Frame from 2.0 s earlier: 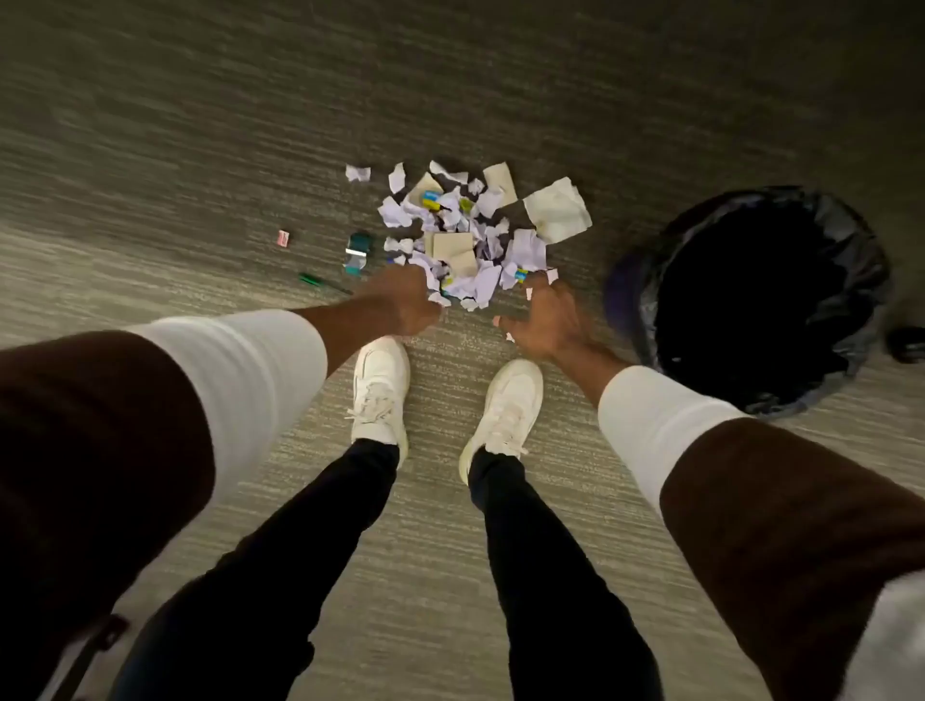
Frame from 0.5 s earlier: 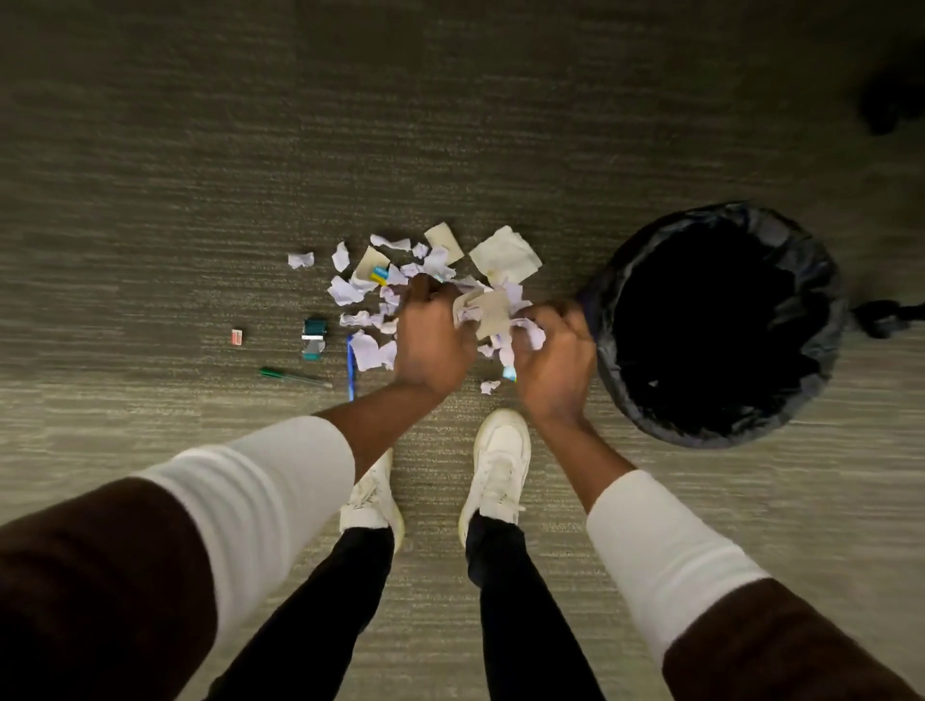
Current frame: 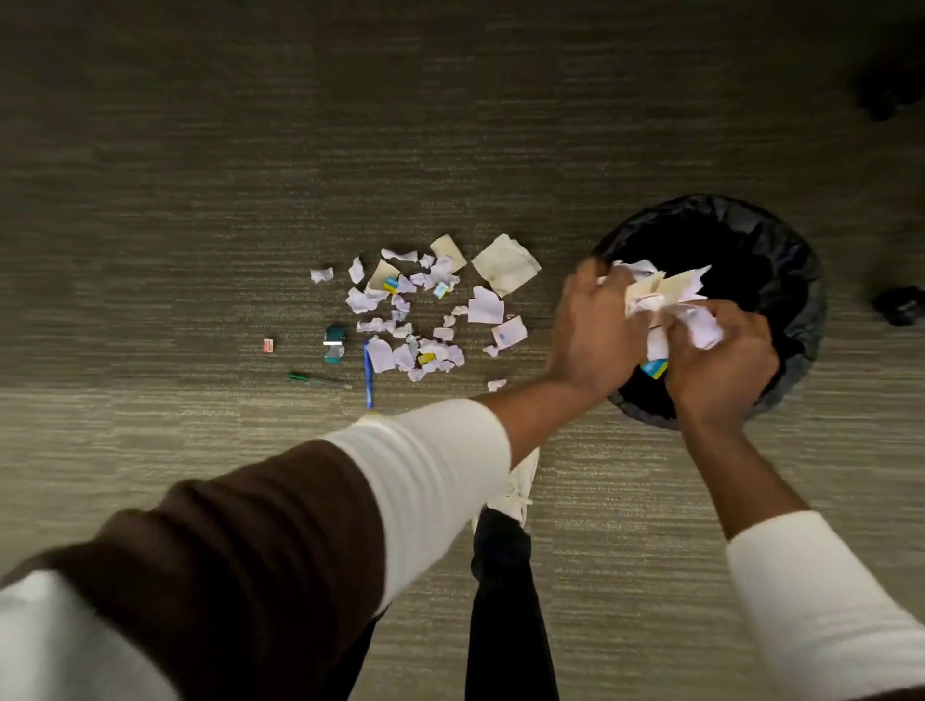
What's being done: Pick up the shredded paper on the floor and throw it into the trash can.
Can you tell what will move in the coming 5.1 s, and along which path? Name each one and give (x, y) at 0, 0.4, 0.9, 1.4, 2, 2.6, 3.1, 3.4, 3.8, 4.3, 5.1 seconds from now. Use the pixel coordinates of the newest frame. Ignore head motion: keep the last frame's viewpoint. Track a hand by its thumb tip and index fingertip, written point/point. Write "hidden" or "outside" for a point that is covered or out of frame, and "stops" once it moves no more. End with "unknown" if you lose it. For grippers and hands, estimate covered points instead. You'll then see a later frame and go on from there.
bunch of white paper scraps: (431, 356) (431, 356) (431, 356) (431, 356) (421, 369) (476, 373) (660, 357) (679, 357) hidden hidden hidden
left hand: (640, 314)/(631, 280) (648, 323)/(642, 289) (398, 360)/(385, 354) (425, 381)/(403, 333) (397, 361)/(402, 344) (459, 361)/(455, 352) (632, 346)/(625, 335) (664, 347)/(649, 331) (547, 341)/(546, 340) (409, 330)/(393, 317) (396, 308)/(405, 295)
right hand: (679, 325)/(691, 311) (691, 329)/(699, 307) (446, 388)/(481, 347) (442, 377)/(435, 323) (433, 358)/(416, 342) (499, 389)/(490, 369) (659, 353)/(674, 354) (670, 357)/(685, 349) (591, 357)/(597, 338) (442, 342)/(457, 293) (427, 300)/(418, 279)

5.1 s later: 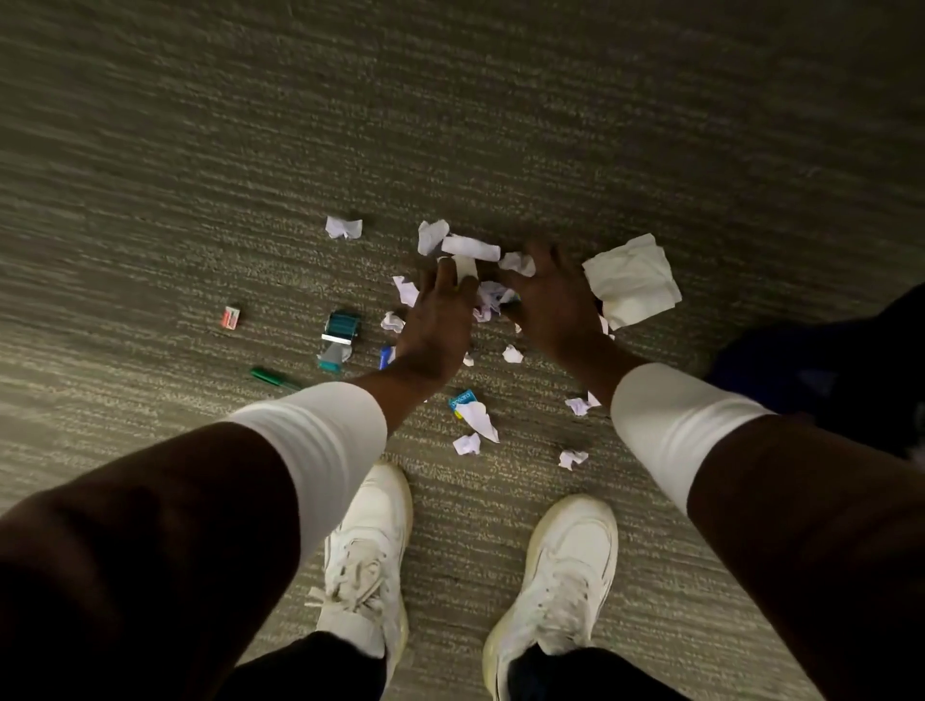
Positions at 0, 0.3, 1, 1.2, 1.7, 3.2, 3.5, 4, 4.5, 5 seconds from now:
bunch of paper scraps with colored bits: (491, 296) (498, 331) (748, 471) (904, 526) outside hidden hidden hidden hidden hidden
few small white paper scraps: hidden hidden hidden hidden (785, 462) (570, 421) (575, 427) (680, 518) outside hidden
left hand: (453, 308)/(469, 291) (456, 338)/(460, 329) (732, 463)/(720, 435) (906, 531)/(861, 506) outside (470, 448)/(487, 425) (477, 441)/(494, 416) (608, 502)/(621, 472) outside outside
right hand: (505, 306)/(498, 271) (523, 321)/(527, 320) (778, 526)/(790, 490) outside outside (590, 464)/(577, 436) (602, 465)/(581, 431) (693, 573)/(685, 540) outside outside

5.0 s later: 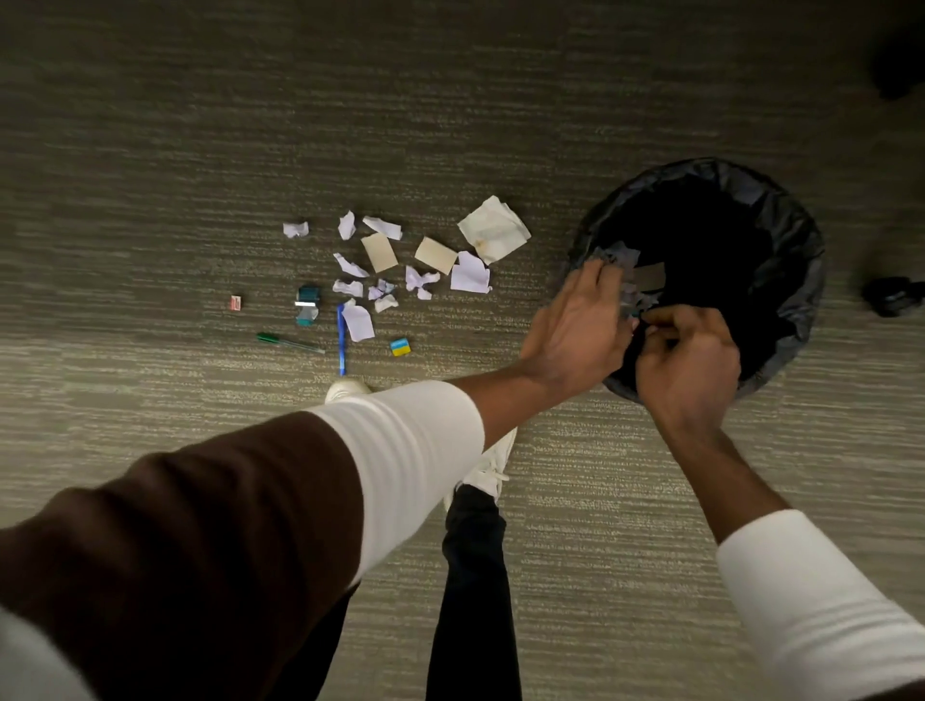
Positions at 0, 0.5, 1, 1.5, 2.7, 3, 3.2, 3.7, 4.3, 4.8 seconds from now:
off-white paper napkin: (494, 228) (494, 228) (494, 228) (494, 228) (494, 228) (494, 228) (494, 228) (494, 228) (494, 228) (466, 237)
bunch of white paper scraps: (421, 282) (421, 282) (421, 282) (408, 288) (547, 326) (626, 313) (646, 301) hidden hidden hidden
beige and white paper pieces: (379, 252) (379, 252) (379, 252) (379, 252) (379, 252) (379, 252) (379, 252) (379, 252) (379, 252) (401, 262)
left hand: (625, 315)/(612, 281) (405, 322)/(387, 281) (392, 309)/(351, 248) (378, 295)/(393, 280) (514, 326)/(505, 316) (597, 318)/(590, 306) (640, 319)/(613, 288) (504, 294)/(517, 291) (393, 291)/(361, 245) (407, 286)/(390, 236)
right hand: (664, 332)/(649, 318) (457, 321)/(478, 291) (410, 292)/(451, 249) (420, 283)/(412, 266) (552, 345)/(566, 344) (628, 321)/(641, 329) (665, 316)/(669, 319) (614, 313)/(601, 297) (437, 291)/(452, 214) (446, 286)/(451, 239)

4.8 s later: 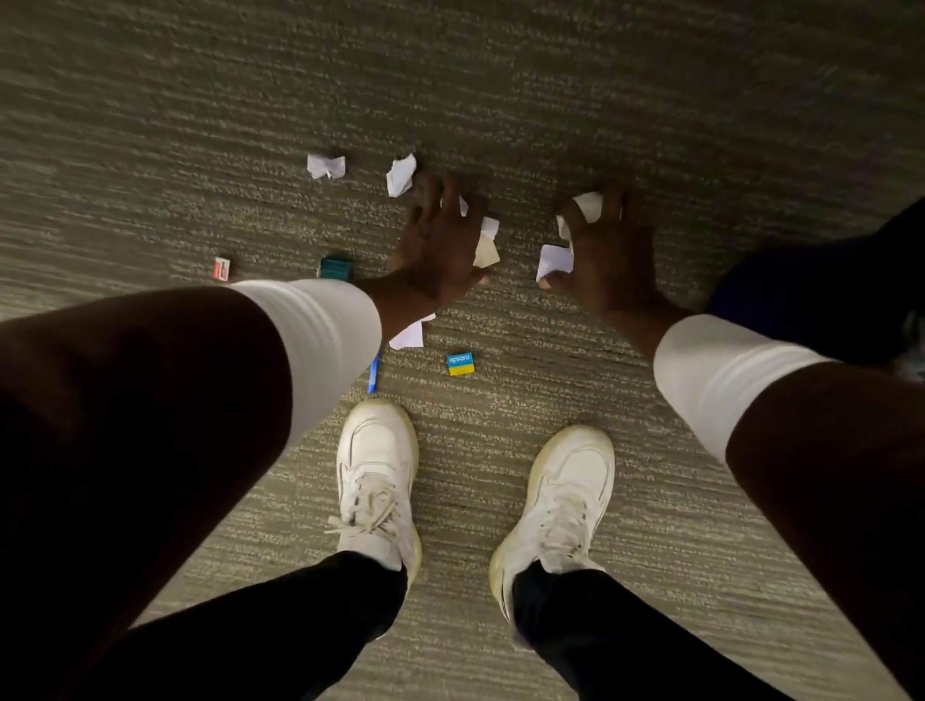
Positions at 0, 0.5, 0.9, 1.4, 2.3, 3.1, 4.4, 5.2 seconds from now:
off-white paper napkin: (582, 214) (551, 280) (570, 337) outside hidden hidden hidden hidden
blue and yellow eraser: (460, 364) (460, 364) (460, 364) (460, 364) (460, 364) (460, 364) (688, 471) hidden
beige and white paper pieces: (484, 240) (476, 229) (503, 276) outside hidden hidden hidden hidden
flat white paper scrap: (409, 334) (409, 334) (409, 334) (409, 334) (409, 334) hidden (654, 442) hidden
left hand: (489, 278)/(473, 197) (463, 246)/(460, 214) (470, 290)/(478, 278) outside (807, 431)/(813, 406) (393, 333)/(436, 290) (632, 439)/(633, 435) outside
right hand: (544, 285)/(566, 215) (563, 281)/(556, 255) (576, 352)/(576, 319) outside outside (479, 386)/(479, 359) (688, 479)/(694, 456) outside

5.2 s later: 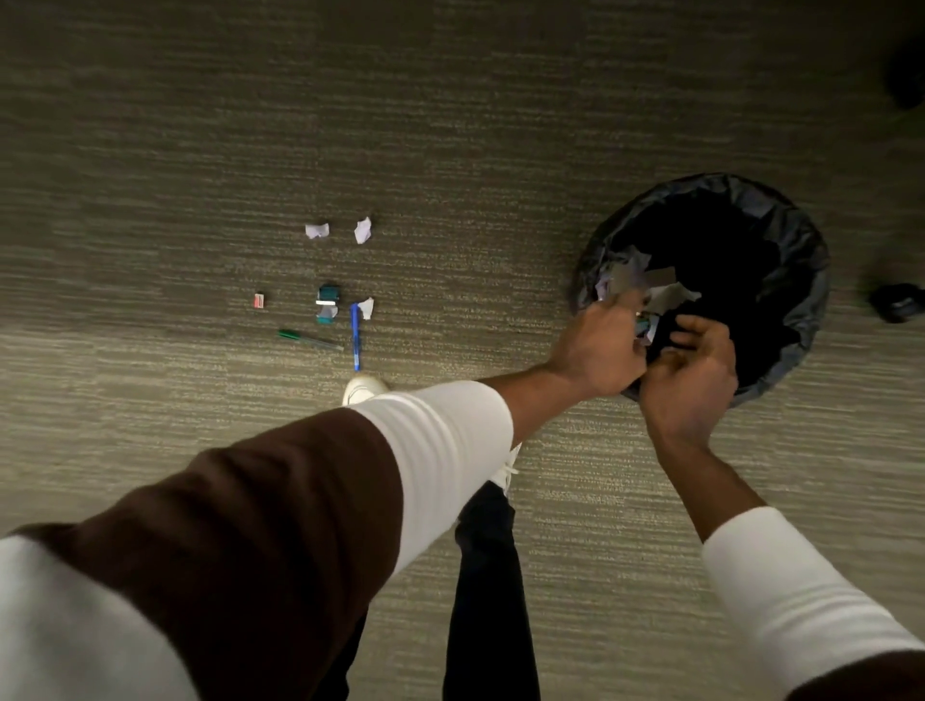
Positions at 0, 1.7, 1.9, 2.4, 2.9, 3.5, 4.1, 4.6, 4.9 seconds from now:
teal correction tape: (327, 304) (327, 304) (327, 304) (327, 304) (310, 293) (292, 271) (304, 271) stops
small red and white eraser: (259, 301) (259, 301) (259, 301) (259, 301) (259, 301) (259, 301) (259, 301) (254, 312) (306, 322)
crumpled white paper scrap: (363, 230) (368, 241) (363, 251) (294, 281) (283, 296) (267, 316) (272, 351) (268, 373) (271, 371)
small crumpled white paper scrap: (317, 230) hidden hidden (281, 290) (269, 307) (254, 328) (259, 365) (255, 389) (255, 385)
left hand: (631, 343)/(634, 309) (356, 242)/(356, 231) (346, 249)/(357, 241) (280, 284)/(286, 281) (270, 306)/(274, 304) (252, 323)/(256, 316) (263, 360)/(261, 356) (259, 384)/(259, 379) (262, 380)/(262, 375)
right hand: (677, 360)/(683, 329) (374, 307)/(367, 294) (371, 309)/(365, 306) (336, 316)/(326, 311) (317, 308)/(304, 293) (304, 291)/(287, 275) (282, 304)/(261, 278) (257, 314)/(255, 309) (309, 327)/(310, 324)

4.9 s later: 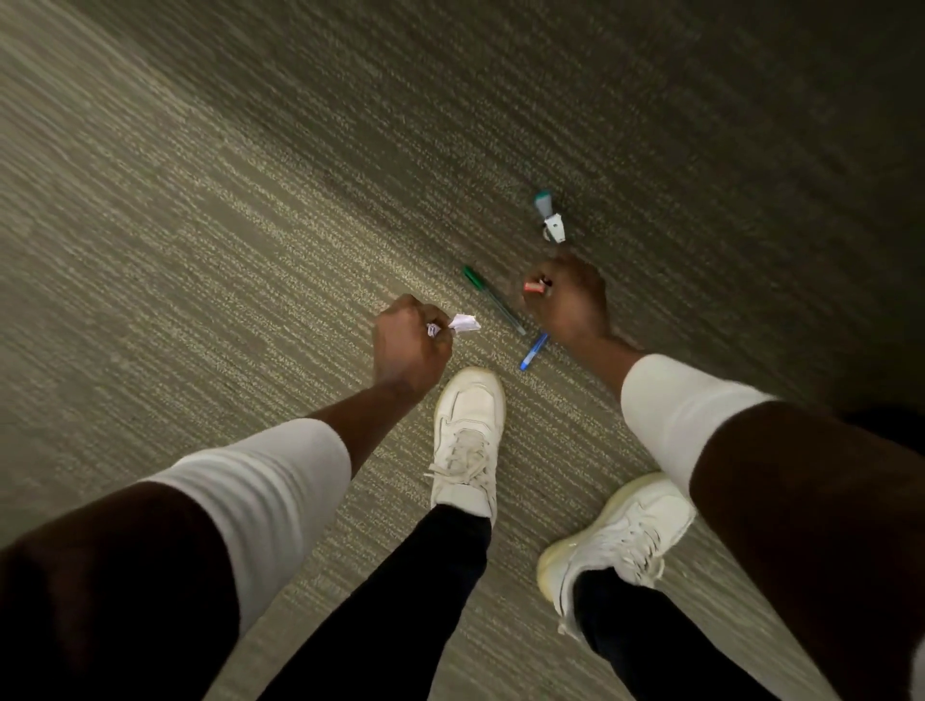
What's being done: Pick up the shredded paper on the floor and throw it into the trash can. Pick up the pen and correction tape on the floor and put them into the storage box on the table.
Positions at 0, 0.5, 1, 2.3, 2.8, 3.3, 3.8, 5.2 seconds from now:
blue pen: (535, 348) (535, 348) (535, 348) (535, 348) (535, 348) (548, 331) (504, 290) outside
green pen: (494, 299) (494, 299) (494, 299) (494, 299) (494, 299) (494, 299) (487, 295) (886, 481)
teal correction tape: (549, 217) (549, 217) (549, 217) (549, 217) (549, 217) (551, 219) (538, 223) (747, 304)
small red and white eraser: (533, 288) (803, 490) outside hidden hidden hidden hidden hidden
crumpled white paper scrap: (464, 324) (704, 393) outside hidden hidden hidden hidden hidden
small crumpled white paper scrap: (434, 330) (657, 385) hidden hidden hidden hidden hidden hidden
left hand: (447, 329)/(447, 321) (673, 396)/(675, 383) outside (761, 519)/(739, 521) (547, 367)/(529, 348) (523, 237)/(561, 195) (526, 212)/(542, 204) (792, 331)/(805, 283)
right hand: (532, 296)/(536, 293) (759, 490)/(783, 485) outside (844, 569)/(833, 560) (624, 405)/(614, 411) (544, 313)/(571, 317) (507, 300)/(520, 283) outside

